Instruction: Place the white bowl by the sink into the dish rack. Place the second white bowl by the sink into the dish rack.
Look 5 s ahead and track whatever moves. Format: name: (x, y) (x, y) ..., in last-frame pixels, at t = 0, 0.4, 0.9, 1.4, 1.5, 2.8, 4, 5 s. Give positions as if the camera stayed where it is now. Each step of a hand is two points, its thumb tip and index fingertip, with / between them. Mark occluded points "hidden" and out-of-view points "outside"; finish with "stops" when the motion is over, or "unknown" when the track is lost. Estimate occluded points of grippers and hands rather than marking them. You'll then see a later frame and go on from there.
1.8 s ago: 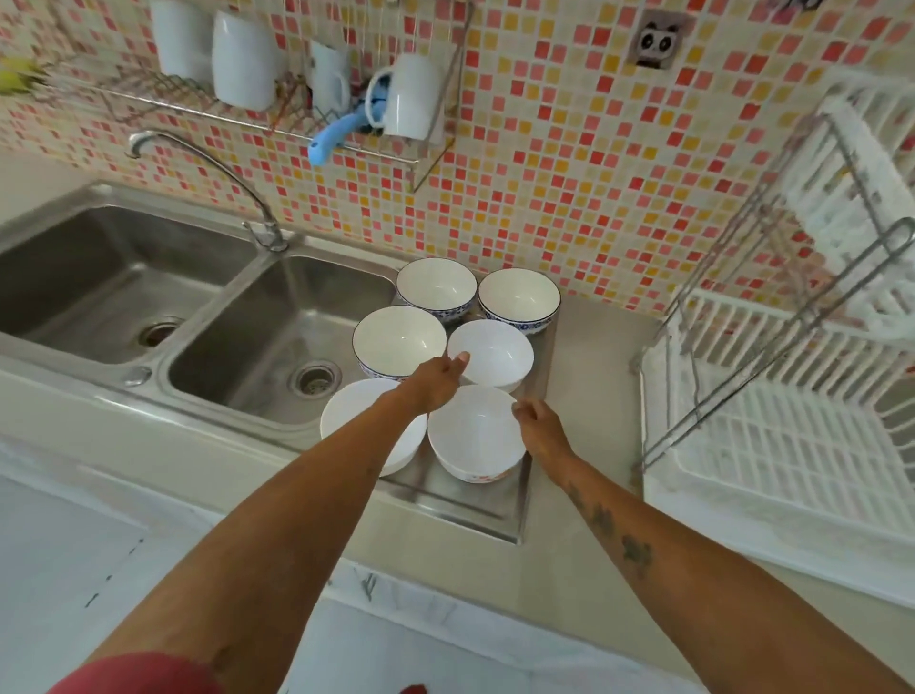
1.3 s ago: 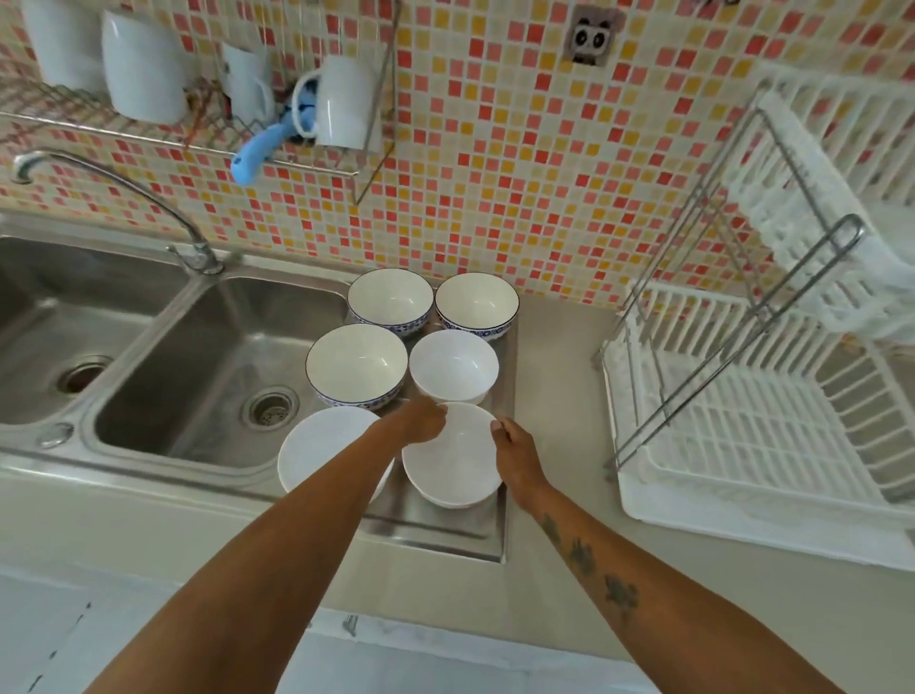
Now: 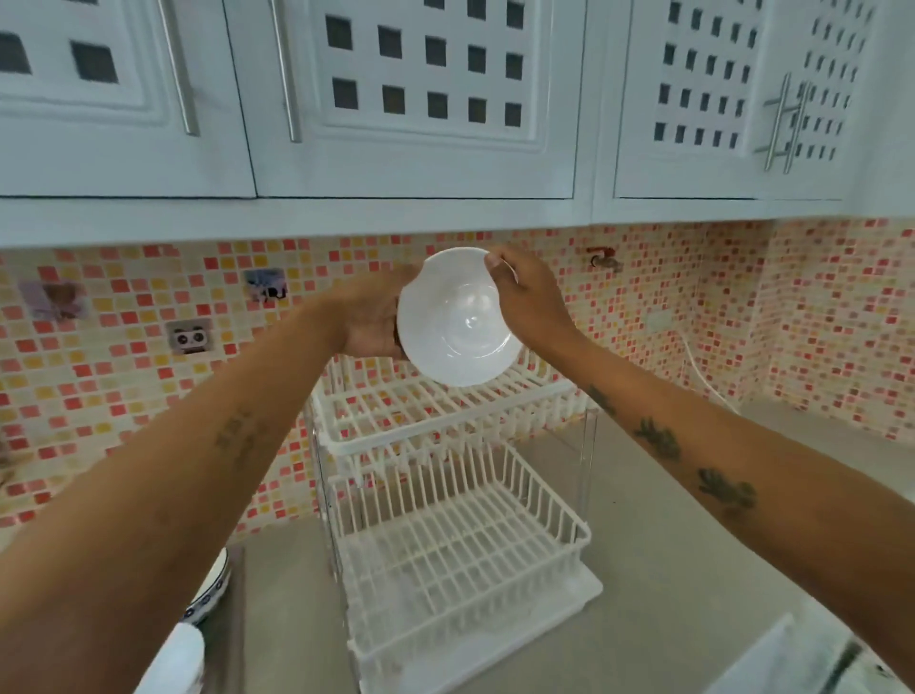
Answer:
white bowl with cartoon print: (460, 318) (505, 332) (514, 339) (523, 356) (524, 361) (503, 376) stops
white bowl with small flowers: outside outside outside outside outside outside outside (17, 507)
left hand: (426, 267)/(448, 299) (480, 294)/(477, 318) (523, 322)/(495, 318) (523, 368)/(496, 340) (526, 377)/(498, 344) (259, 342)/(253, 357) outside outside
right hand: (492, 257)/(482, 275) (527, 292)/(507, 284) (528, 303)/(522, 313) (526, 328)/(518, 336) (524, 336)/(517, 345) (302, 320)/(280, 324) outside (56, 456)/outside

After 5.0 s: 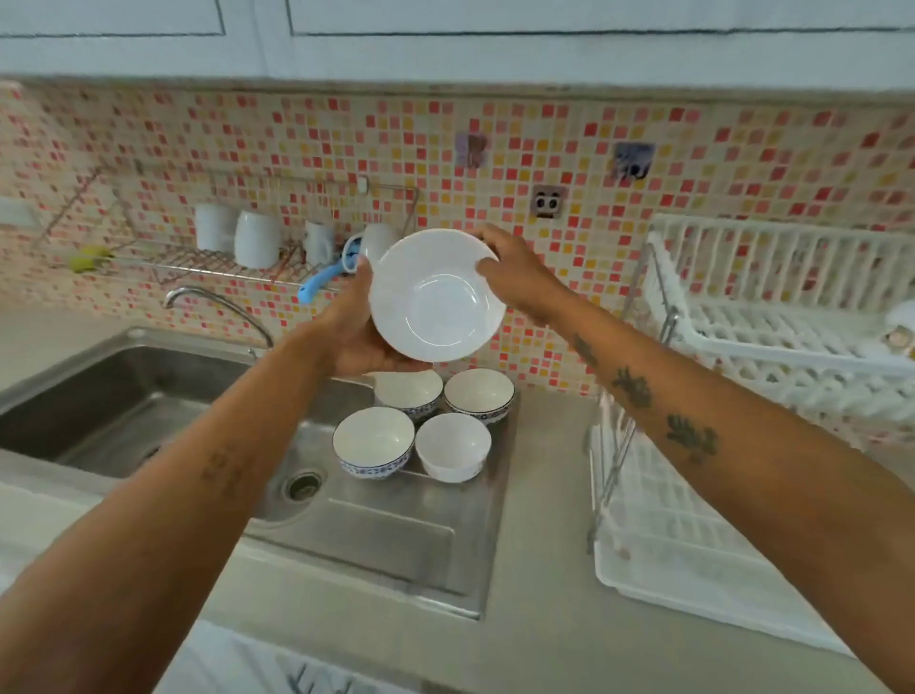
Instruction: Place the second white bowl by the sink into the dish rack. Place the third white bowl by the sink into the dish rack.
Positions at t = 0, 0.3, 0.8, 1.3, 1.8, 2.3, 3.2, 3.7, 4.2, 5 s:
white bowl with small flowers: (437, 295) (699, 206) outside outside outside outside hidden hidden hidden hidden
white bowl with bear cartoons: (453, 446) (453, 446) (453, 446) (453, 446) (453, 446) (453, 446) (453, 446) (453, 446) (454, 446) (471, 360)
left hand: (388, 257)/(436, 288) (648, 163)/(683, 197) outside outside outside outside/(908, 290) (478, 219)/(477, 241) (405, 430)/(403, 446) (436, 465)/(434, 468) (455, 388)/(444, 375)
right hand: (484, 265)/(457, 241) (740, 172)/(709, 152) outside outside outside outside (546, 214)/(557, 238) (463, 394)/(470, 408) (482, 446)/(477, 434) (507, 360)/(502, 337)

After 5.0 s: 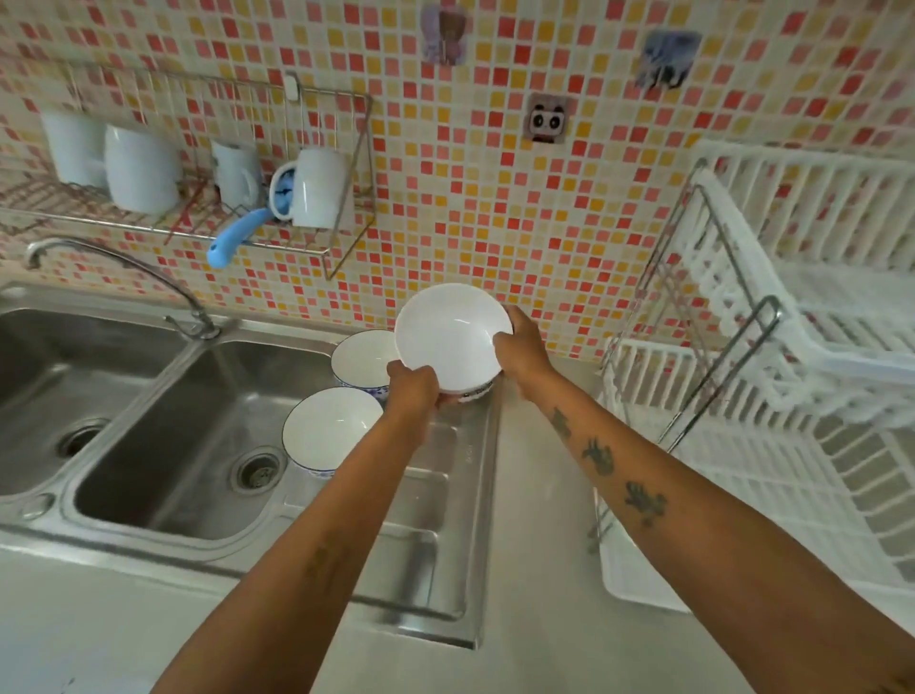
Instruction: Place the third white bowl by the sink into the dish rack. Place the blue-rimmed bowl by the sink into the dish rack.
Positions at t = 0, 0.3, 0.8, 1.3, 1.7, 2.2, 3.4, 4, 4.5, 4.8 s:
white bowl with bear cartoons: (453, 338) (517, 218) outside outside outside outside outside stops
left hand: (434, 376)/(418, 355) (453, 207)/(450, 220) outside outside outside outside outside (369, 185)/(416, 236) (236, 389)/(260, 407) (300, 432)/(298, 432)
right hand: (500, 339)/(492, 307) (589, 239)/(583, 174) outside outside outside outside outside (504, 153)/(465, 173) (349, 380)/(366, 383) (360, 423)/(361, 419)

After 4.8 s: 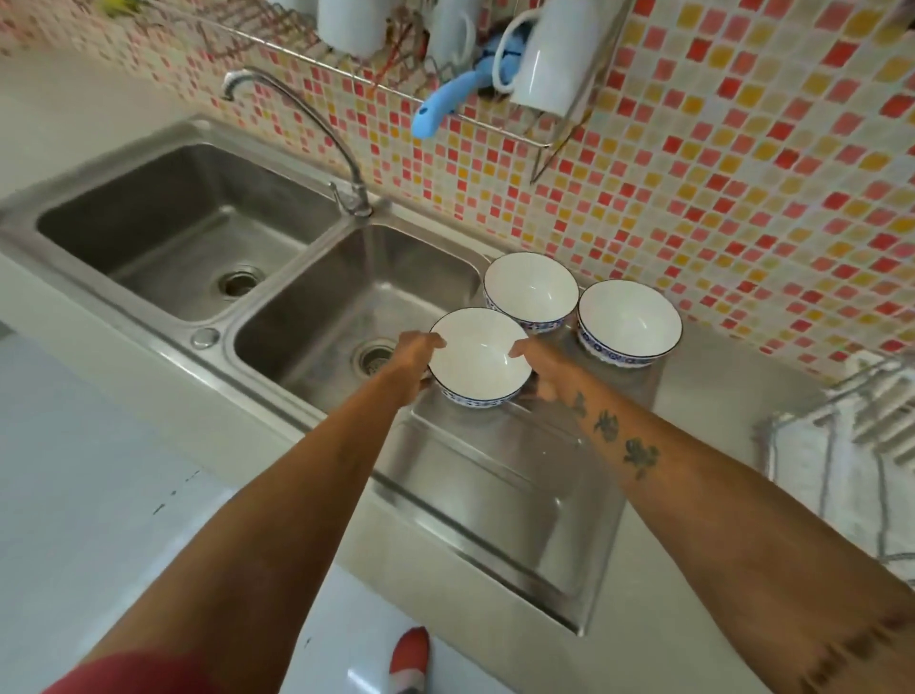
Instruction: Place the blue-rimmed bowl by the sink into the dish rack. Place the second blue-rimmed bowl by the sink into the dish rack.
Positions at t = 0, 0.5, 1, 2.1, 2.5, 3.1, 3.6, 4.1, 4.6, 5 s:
blue-rimmed floral bowl: (479, 356) (478, 357) (537, 300) hidden outside outside outside outside stops
left hand: (444, 347)/(439, 345) (433, 371)/(441, 350) (485, 303)/(498, 282) unknown
right hand: (506, 357)/(506, 352) (517, 370)/(505, 351) (599, 316)/(586, 285) unknown

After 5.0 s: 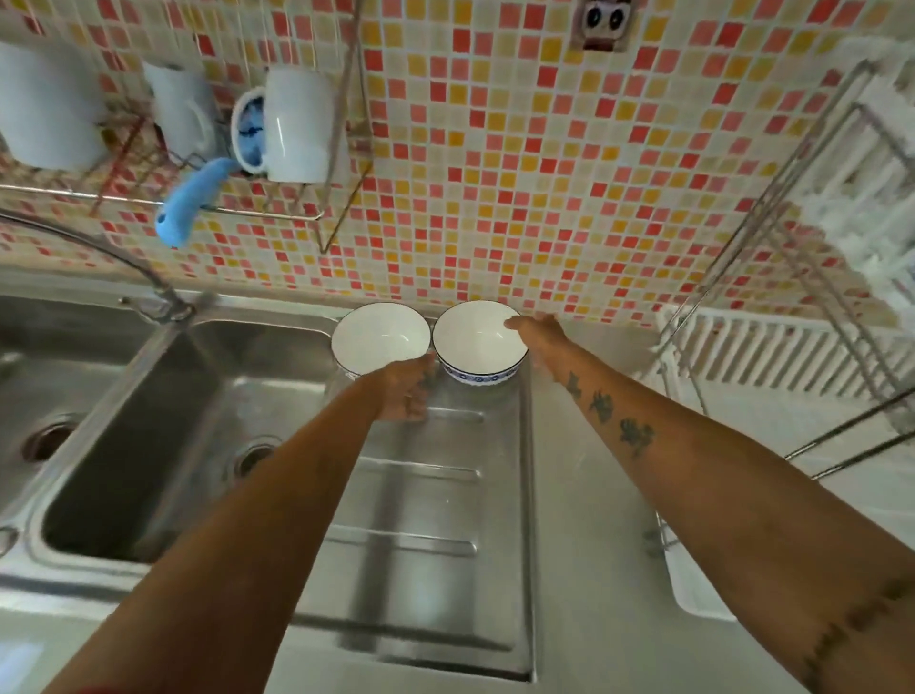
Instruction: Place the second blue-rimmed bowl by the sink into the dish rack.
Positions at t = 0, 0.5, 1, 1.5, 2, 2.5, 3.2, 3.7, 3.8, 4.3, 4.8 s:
blue-rimmed bowl with patterned bands: (479, 341) (481, 345) (499, 307) (795, 60) outside outside outside outside outside outside outside
left hand: (438, 349)/(447, 382) (465, 366)/(457, 357) (473, 296)/(486, 301) outside/(902, 63) unknown
right hand: (500, 321)/(521, 326) (517, 354)/(520, 329) (553, 312)/(553, 279) outside unknown

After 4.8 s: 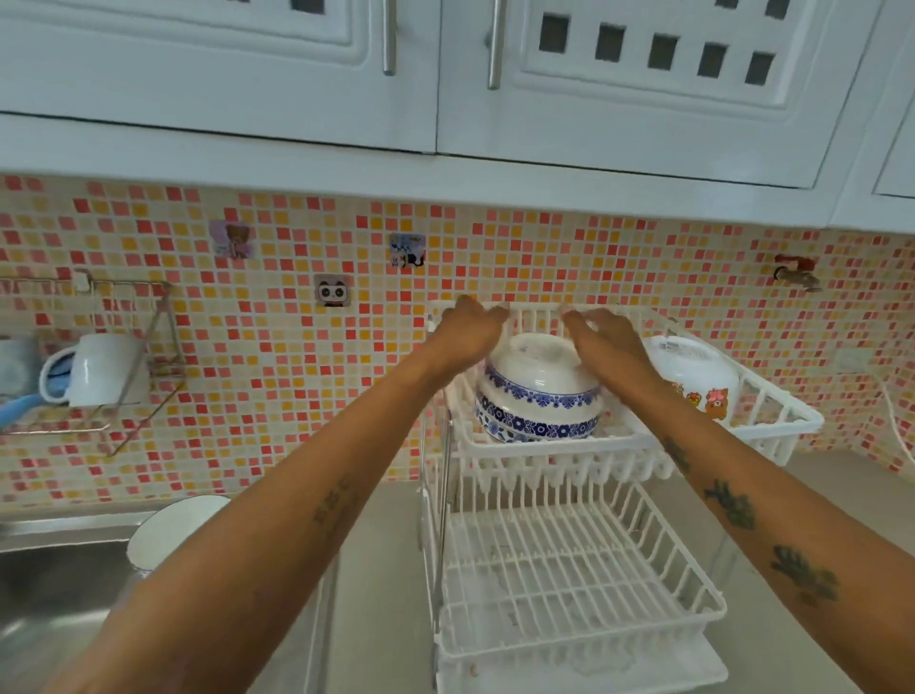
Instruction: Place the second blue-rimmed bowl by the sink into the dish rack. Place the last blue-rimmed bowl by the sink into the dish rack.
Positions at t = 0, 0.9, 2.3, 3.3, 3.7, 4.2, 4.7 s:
blue-rimmed floral bowl: (172, 531) (172, 531) (198, 435) (553, 310) (549, 343) (542, 360) (538, 363)
left hand: (504, 303)/(487, 316) (33, 535)/(70, 577) (135, 409)/(214, 422) (584, 332)/(527, 267) (589, 371)/(518, 301) (580, 387)/(502, 319) (577, 392)/(506, 327)
right hand: (563, 306)/(576, 314) (192, 506)/(217, 511) (253, 434)/(232, 381) (642, 249)/(585, 276) (592, 286)/(565, 311) (575, 310)/(551, 331) (564, 319)/(548, 337)

